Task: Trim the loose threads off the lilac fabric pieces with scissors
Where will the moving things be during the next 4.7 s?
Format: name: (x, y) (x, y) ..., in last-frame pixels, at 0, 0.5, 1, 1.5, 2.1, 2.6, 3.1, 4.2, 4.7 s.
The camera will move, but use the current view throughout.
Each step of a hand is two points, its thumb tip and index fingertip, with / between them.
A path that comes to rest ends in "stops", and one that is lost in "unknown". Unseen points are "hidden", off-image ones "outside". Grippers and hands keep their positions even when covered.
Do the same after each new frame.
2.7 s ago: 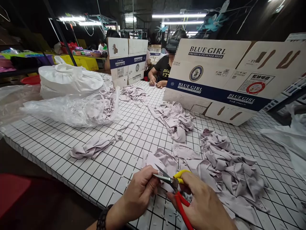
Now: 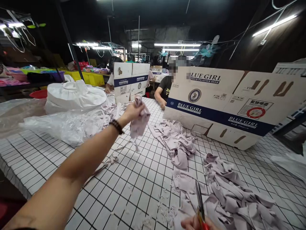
red and yellow scissors: hidden hidden (190, 213) (185, 189) (179, 178) outside outside outside outside
lilac fabric piece: hidden (173, 143) (142, 186) (141, 183) (135, 170) (148, 194) (145, 196) (139, 192) (139, 193)
left hand: (144, 105)/(144, 108) (171, 144)/(170, 142) (117, 210)/(127, 205) (160, 185)/(159, 179) (124, 141)/(131, 139) (158, 207)/(154, 226) outside (147, 216)/outside (150, 220)/outside

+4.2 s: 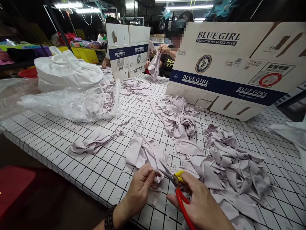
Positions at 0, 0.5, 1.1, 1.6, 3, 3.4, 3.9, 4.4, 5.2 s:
red and yellow scissors: (177, 183) (172, 183) (171, 183) (172, 184) (203, 177) (169, 153) (125, 134) (138, 145) (159, 155)
lilac fabric piece: (146, 155) (146, 156) (146, 154) (146, 154) (143, 157) (137, 161) (127, 163) (128, 167) (139, 155)
left hand: (154, 171)/(159, 181) (156, 174)/(157, 186) (157, 173)/(158, 184) (156, 172)/(160, 182) (162, 158)/(168, 163) (132, 152)/(133, 154) (122, 144)/(124, 144) (117, 139)/(119, 142) (143, 164)/(143, 172)
right hand: (170, 194)/(182, 193) (167, 189)/(179, 192) (167, 185)/(183, 193) (168, 187)/(186, 195) (177, 172)/(188, 177) (150, 155)/(154, 150) (121, 144)/(121, 141) (124, 152)/(135, 151) (143, 163)/(151, 158)

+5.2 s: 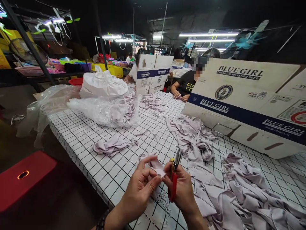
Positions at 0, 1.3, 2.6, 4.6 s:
red and yellow scissors: (175, 172) (179, 194) (189, 183) (201, 177)
left hand: (160, 177)/(159, 186) (164, 182)/(166, 192) (162, 177)/(163, 185) (157, 149)/(156, 141)
right hand: (159, 177)/(166, 174) (175, 197)/(188, 204) (171, 191)/(175, 186) (187, 173)/(190, 177)

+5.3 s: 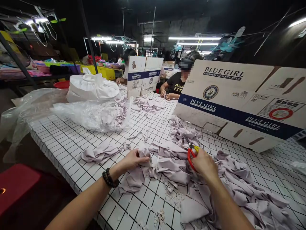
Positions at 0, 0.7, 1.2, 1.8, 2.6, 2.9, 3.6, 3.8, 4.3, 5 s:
red and yellow scissors: (192, 155) (167, 159) (185, 151) (205, 129) (182, 214) (173, 223) (162, 189) (165, 188) (176, 200) (173, 201)
lilac fabric piece: (136, 172) (145, 186) (149, 181) (150, 170) (148, 168) (146, 169) (138, 166) (139, 163) (140, 165) (140, 166)
left hand: (152, 161)/(148, 159) (158, 179)/(142, 186) (170, 164)/(153, 160) (133, 158)/(137, 147) (155, 178)/(150, 199) (163, 206)/(163, 209) (149, 183)/(152, 187) (152, 180)/(155, 188) (157, 184)/(158, 193) (158, 190)/(158, 201)
right hand: (189, 156)/(189, 155) (160, 158)/(160, 166) (174, 161)/(174, 158) (192, 149)/(194, 148) (167, 206)/(165, 209) (158, 218)/(156, 223) (154, 186)/(159, 185) (151, 185)/(158, 185) (169, 208)/(181, 211) (170, 206)/(178, 208)

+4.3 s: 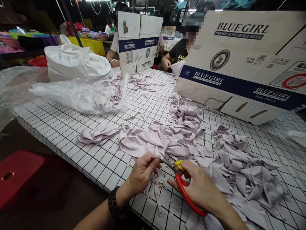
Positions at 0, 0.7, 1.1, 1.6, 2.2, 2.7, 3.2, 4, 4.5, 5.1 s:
red and yellow scissors: (177, 171) (175, 172) (174, 172) (188, 165) (181, 170) (178, 171) (181, 168) (187, 160) (173, 200) (169, 207)
lilac fabric piece: (141, 142) (141, 144) (142, 144) (141, 144) (150, 152) (147, 155) (142, 167) (149, 143) (140, 152) (140, 153)
left hand: (160, 159)/(160, 166) (161, 164)/(161, 173) (161, 163)/(161, 172) (160, 161)/(163, 168) (132, 138)/(129, 133) (121, 132)/(122, 132) (125, 133)/(123, 128) (146, 130)/(148, 130) (153, 178)/(153, 183) (162, 182)/(157, 187)
right hand: (171, 178)/(182, 180) (172, 176)/(180, 177) (170, 173)/(183, 180) (173, 164)/(182, 176) (169, 179)/(178, 177) (167, 188)/(177, 185) unknown

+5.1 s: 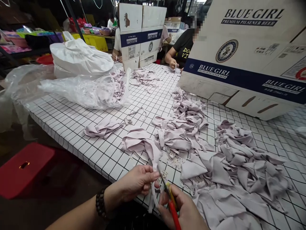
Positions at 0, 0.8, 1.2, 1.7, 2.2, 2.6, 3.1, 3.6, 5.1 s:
red and yellow scissors: (169, 195) (173, 152) (170, 155) (177, 168) (176, 169) (175, 170) (176, 170) (175, 170) hidden
lilac fabric piece: (173, 139) (173, 139) (173, 139) (173, 139) (173, 139) (173, 139) (173, 139) (173, 139) (175, 130)
left hand: (162, 172)/(158, 176) (155, 151)/(159, 162) (155, 152)/(160, 163) (157, 154)/(160, 165) (161, 161)/(161, 172) (161, 161)/(161, 173) (160, 160)/(164, 173) (160, 160)/(162, 173) (167, 106)/(165, 107)
right hand: (157, 204)/(166, 200) (157, 151)/(164, 148) (153, 153)/(159, 152) (169, 175)/(183, 174) (169, 172)/(180, 176) (169, 171)/(182, 178) (171, 172)/(189, 180) (172, 174)/(190, 180) unknown

